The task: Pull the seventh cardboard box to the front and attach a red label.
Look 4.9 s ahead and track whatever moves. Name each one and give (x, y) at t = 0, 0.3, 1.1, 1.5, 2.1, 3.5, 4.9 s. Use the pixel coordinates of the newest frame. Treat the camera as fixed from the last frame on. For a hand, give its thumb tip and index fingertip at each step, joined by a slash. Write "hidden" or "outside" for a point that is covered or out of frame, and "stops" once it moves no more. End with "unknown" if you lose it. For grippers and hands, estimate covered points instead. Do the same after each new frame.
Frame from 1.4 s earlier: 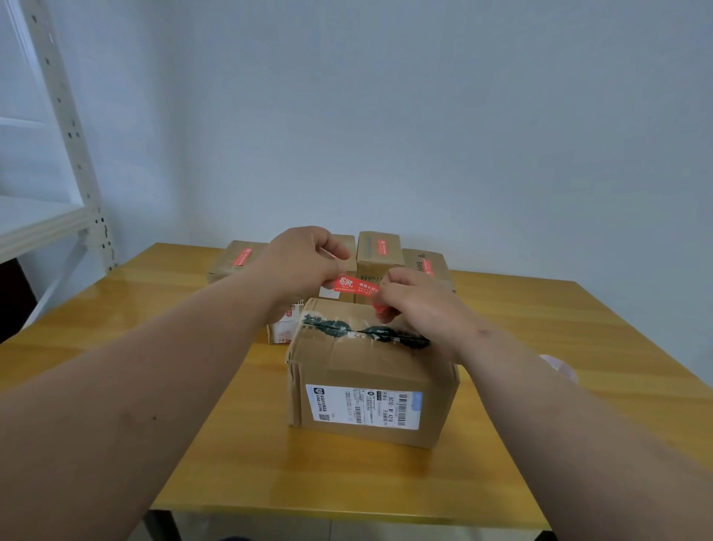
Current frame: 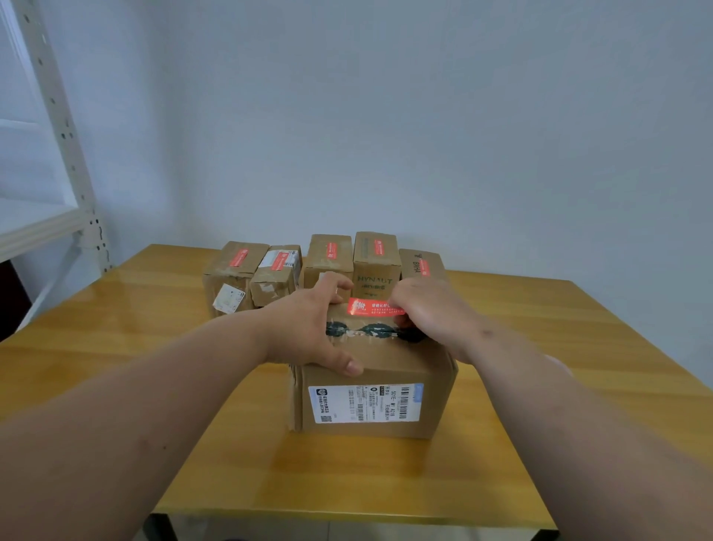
red label sticker: (375, 308) (373, 320) (372, 321) (372, 321) (370, 326) (372, 330) (377, 330)
left hand: (362, 372)/(356, 283) (363, 373)/(358, 289) (364, 369)/(364, 313) (364, 371)/(362, 311) (365, 366)/(365, 319) (364, 366)/(361, 328) (362, 363)/(357, 328)
right hand: (398, 298)/(398, 309) (396, 303)/(393, 319) (387, 306)/(402, 303) (386, 307)/(402, 301) (383, 308)/(398, 306) (381, 317)/(402, 326) (406, 332)/(386, 306)

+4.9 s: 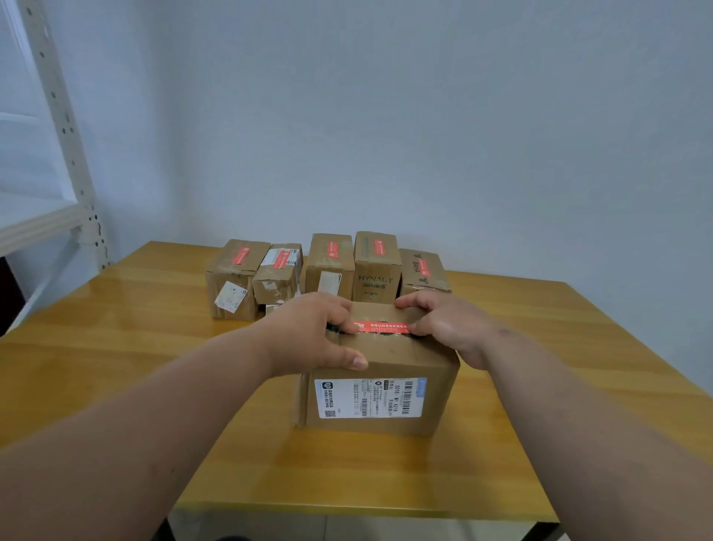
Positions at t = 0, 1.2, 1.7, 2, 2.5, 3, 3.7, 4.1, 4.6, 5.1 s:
cardboard box with dark green tape and white shipping label: (375, 367) (373, 367) (374, 367) (373, 367) (374, 366) (374, 367) (363, 377) (385, 319) (500, 254) (512, 278)
red label sticker: (381, 328) (376, 327) (380, 327) (379, 327) (377, 327) (375, 327) (373, 334) (403, 268) (524, 223) (524, 251)
left hand: (368, 360)/(362, 326) (353, 313)/(344, 293) (359, 317)/(342, 294) (352, 314)/(340, 293) (343, 323)/(341, 291) (354, 317)/(341, 292) (345, 322)/(335, 297) (327, 243)/(316, 238) (398, 280)/(385, 247) (429, 293)/(416, 264)
right hand: (409, 330)/(389, 304) (402, 323)/(397, 302) (405, 324)/(392, 300) (406, 317)/(398, 300) (409, 329)/(392, 299) (396, 325)/(389, 299) (414, 401)/(396, 307) (415, 317)/(416, 271) (492, 256)/(540, 235) (494, 271)/(540, 266)

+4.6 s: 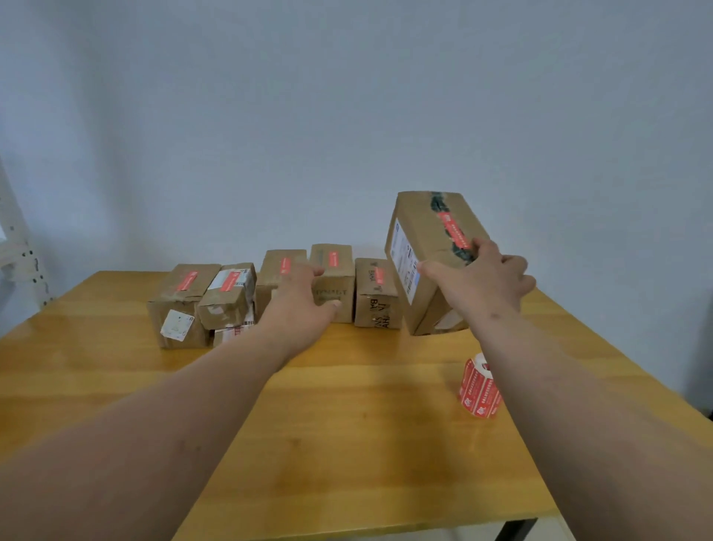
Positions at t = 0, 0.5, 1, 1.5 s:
cardboard box with dark green tape and white shipping label: (435, 261) (455, 281) (423, 283) (415, 273)
red label sticker: (453, 230) (465, 254) (424, 258) (414, 247)
left hand: (336, 296)/(323, 264) (375, 305)/(363, 276) (359, 307)/(351, 283) (345, 305)/(338, 280)
right hand: (425, 265)/(472, 239) (437, 277)/(482, 267) (430, 291)/(436, 270) (433, 290)/(443, 263)

